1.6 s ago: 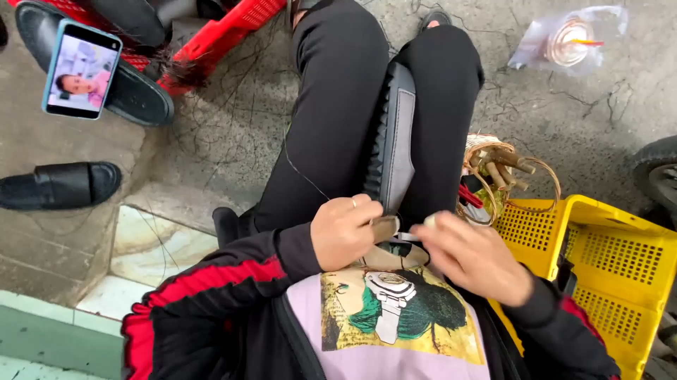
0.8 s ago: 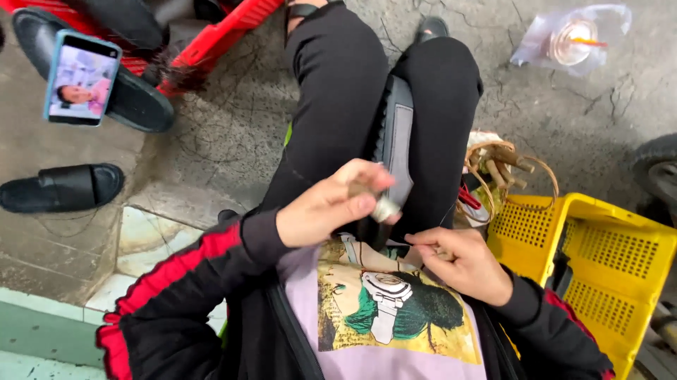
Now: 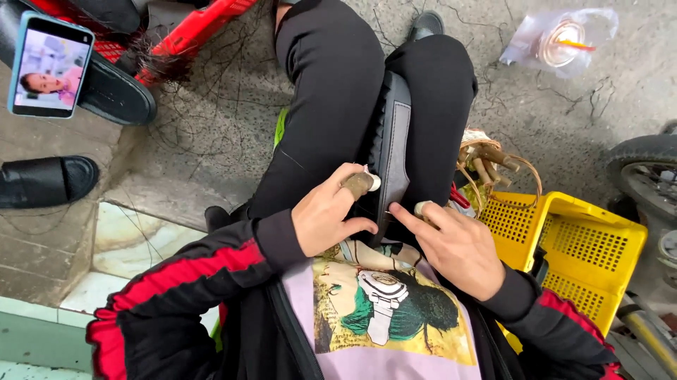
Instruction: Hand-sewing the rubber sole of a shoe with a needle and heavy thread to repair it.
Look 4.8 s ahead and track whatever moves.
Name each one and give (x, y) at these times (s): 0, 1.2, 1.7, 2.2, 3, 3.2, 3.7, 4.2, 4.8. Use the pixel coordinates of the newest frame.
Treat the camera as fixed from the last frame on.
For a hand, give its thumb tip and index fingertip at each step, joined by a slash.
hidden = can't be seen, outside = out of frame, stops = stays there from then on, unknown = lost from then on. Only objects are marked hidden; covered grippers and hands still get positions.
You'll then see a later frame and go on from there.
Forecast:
wooden-handled sewing awl: (423, 210) (424, 221) (424, 225) (429, 196) (430, 197) (411, 193) (415, 199) (427, 202) (439, 230)
heavy black thread: (296, 163) (303, 181) (295, 182) (367, 171) (303, 153) (303, 159) (286, 171) (305, 173) (300, 166)
left hand: (386, 225)/(365, 190) (388, 244)/(377, 244) (382, 227)/(358, 231) (328, 85)/(313, 83) (388, 210)/(376, 173) (392, 208)/(375, 176) (372, 206)/(368, 180) (389, 223)/(381, 224) (388, 203)/(389, 215)
right hand: (422, 227)/(396, 210) (424, 236)/(405, 229) (412, 243)/(411, 192) (421, 214)/(406, 195) (430, 211)/(398, 197) (404, 208)/(393, 195) (400, 219)/(396, 198) (427, 220)/(413, 211) (416, 231)/(408, 213)

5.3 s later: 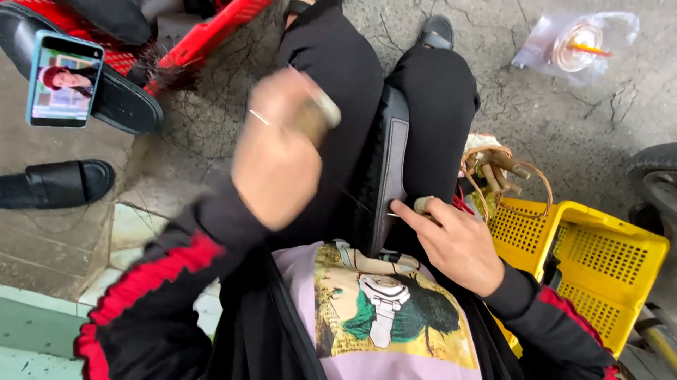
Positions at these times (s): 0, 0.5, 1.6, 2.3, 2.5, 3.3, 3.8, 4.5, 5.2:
grey sandal with black rubber sole: (385, 169) (387, 167) (390, 166) (391, 195) (388, 173) (389, 166) (383, 177) (378, 201) (380, 206)
wooden-handled sewing awl: (423, 206) (411, 205) (423, 219) (443, 239) (429, 232) (401, 199) (410, 213) (458, 270) (475, 238)
heavy black thread: (353, 198) (290, 165) (305, 180) (300, 153) (373, 175) (296, 161) (284, 183) (296, 209) (293, 212)
left hand: (297, 135)/(311, 89) (382, 229)/(370, 182) (383, 238)/(376, 237) (396, 149)/(398, 183) (385, 100)/(387, 145) (381, 216)/(365, 179) (368, 231)/(364, 201) (374, 272)/(367, 272) (369, 268)/(357, 250)
right hand: (424, 220)/(397, 203) (403, 221)/(389, 206) (424, 235)/(405, 225) (414, 229)/(403, 223) (410, 218)/(398, 213) (403, 209)/(395, 201) (389, 229)/(390, 214) (461, 276)/(446, 279) (467, 270)/(482, 227)

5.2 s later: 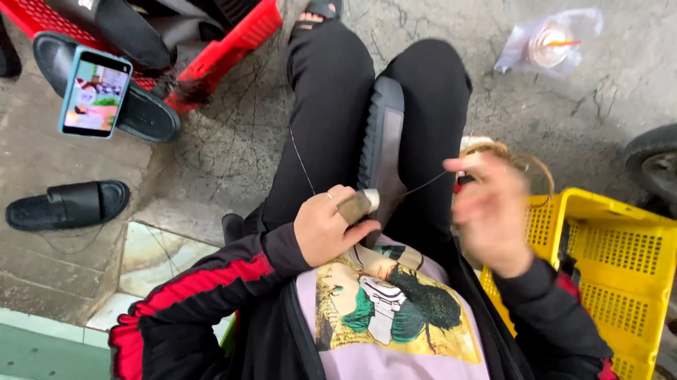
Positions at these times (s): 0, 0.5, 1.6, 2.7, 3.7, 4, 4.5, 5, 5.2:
grey sandal with black rubber sole: (382, 158) (389, 144) (390, 135) (392, 132) (392, 134) (393, 135) (390, 132) (389, 137) (390, 139)
wooden-handled sewing awl: (472, 169) (445, 196) (411, 162) (493, 113) (429, 148) (424, 153) (418, 149) (441, 150) (433, 151)
heavy black thread: (303, 165) (304, 80) hidden (307, 134) (306, 122) (307, 126) (293, 144) (295, 145) (293, 150)
left hand: (377, 218)/(364, 206) (373, 78)/(383, 111) (378, 172)/(363, 158) (392, 190)/(371, 174) (386, 174)/(375, 126) (391, 173)/(379, 123) (373, 161)/(374, 147) (372, 172)/(364, 151) (376, 176)/(368, 158)
right hand: (468, 201)/(477, 158) (417, 192)/(404, 182) (404, 176)/(398, 160) (499, 150)/(503, 120) (429, 161)/(403, 149) (422, 170)/(402, 155) (404, 167)/(405, 146) (444, 167)/(412, 150) (435, 164)/(409, 149)

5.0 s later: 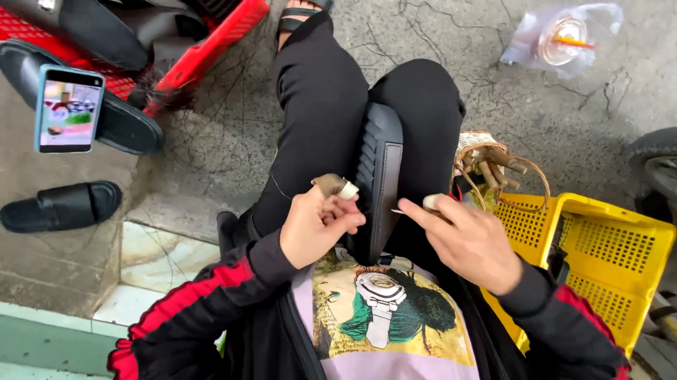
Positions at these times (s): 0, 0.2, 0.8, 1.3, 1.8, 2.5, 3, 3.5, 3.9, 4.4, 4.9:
wooden-handled sewing awl: (432, 203) (422, 202) (408, 196) (435, 220) (500, 175) (421, 195) (421, 198) (411, 195) (471, 192) (550, 191) (427, 221)
heavy black thread: (279, 188) (278, 190) (274, 188) (299, 180) (295, 181) (335, 168) (293, 166) (280, 185) (296, 177) (300, 174) (363, 180)
left hand: (359, 216)/(352, 193) (364, 218)/(356, 197) (362, 205)/(349, 184) (388, 218)/(370, 225) (382, 236)/(365, 222) (285, 72)/(256, 73) (377, 211)/(369, 169) (359, 217)/(367, 206) (388, 217)/(390, 199) (380, 229)/(371, 222) (363, 86)/(368, 148)
right hand: (433, 219)/(400, 202) (424, 214)/(398, 198) (392, 213)/(387, 197) (432, 238)/(408, 230) (492, 199)/(507, 176) (418, 210)/(395, 197) (416, 213)/(393, 197) (393, 212)/(395, 193) (468, 221)/(432, 207) (587, 201)/(588, 184) (403, 213)/(392, 209)

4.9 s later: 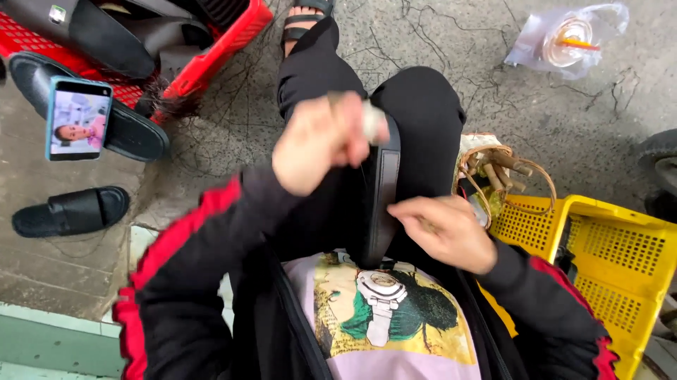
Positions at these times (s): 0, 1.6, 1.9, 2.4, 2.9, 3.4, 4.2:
grey sandal with black rubber sole: (380, 190) (371, 234) (356, 272) (362, 281) (362, 281) (362, 281) (381, 209)
wooden-handled sewing awl: (427, 224) outside outside outside hidden (479, 93) (435, 203)
heavy black thread: (362, 185) (427, 236) (411, 286) hidden hidden (456, 195) (291, 188)
left hand: (358, 92)/(366, 153) (404, 125)/(401, 110) (375, 143)/(376, 137) unknown
right hand: (404, 217)/(393, 212) outside outside (429, 80)/(438, 77) unknown

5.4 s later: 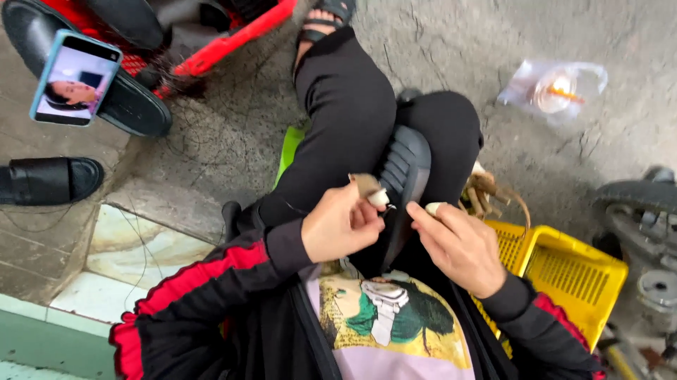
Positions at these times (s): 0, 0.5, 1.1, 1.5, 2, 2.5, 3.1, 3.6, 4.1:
grey sandal with black rubber sole: (404, 190) (411, 201) (413, 202) (415, 206) (415, 203) (412, 204) (406, 200) (401, 210) (408, 204)
wooden-handled sewing awl: (434, 210) (436, 232) (452, 253) (442, 248) (448, 208) (424, 205) (435, 211) (445, 210) (460, 225)
heavy black thread: (290, 205) (315, 205) (410, 229) (404, 183) (325, 165) (320, 168) (295, 205) (314, 197) (415, 216)
left hand: (386, 222)/(387, 200) (397, 242)/(391, 244) (395, 228)/(361, 212) (404, 77)/(403, 119) (400, 221)/(396, 177) (400, 224)/(396, 177) (386, 214)/(378, 194) (397, 230)/(392, 237) (400, 238)/(373, 205)
right hand: (423, 226)/(413, 208) (440, 244)/(432, 231) (432, 243)/(423, 240) (424, 229)/(418, 217) (442, 222)/(418, 206) (416, 221)/(408, 206) (417, 227)/(413, 207) (436, 237)/(425, 221) (436, 242)/(457, 227)

